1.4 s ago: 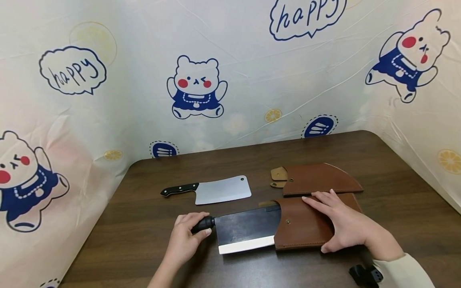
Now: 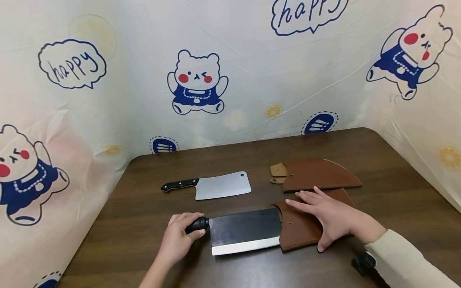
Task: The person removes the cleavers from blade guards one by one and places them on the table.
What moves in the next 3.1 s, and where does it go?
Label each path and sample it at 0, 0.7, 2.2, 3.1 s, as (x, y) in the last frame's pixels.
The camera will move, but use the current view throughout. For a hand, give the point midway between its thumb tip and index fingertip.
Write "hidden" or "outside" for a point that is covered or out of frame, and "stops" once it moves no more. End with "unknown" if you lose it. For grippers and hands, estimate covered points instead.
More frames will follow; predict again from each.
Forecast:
large dark-bladed cleaver: (234, 231) (234, 232) (214, 224) (213, 221)
brown leather blade guard: (317, 219) (319, 220) (327, 214) (326, 214)
left hand: (197, 223) (197, 223) (177, 218) (179, 216)
right hand: (296, 226) (295, 227) (304, 221) (305, 221)

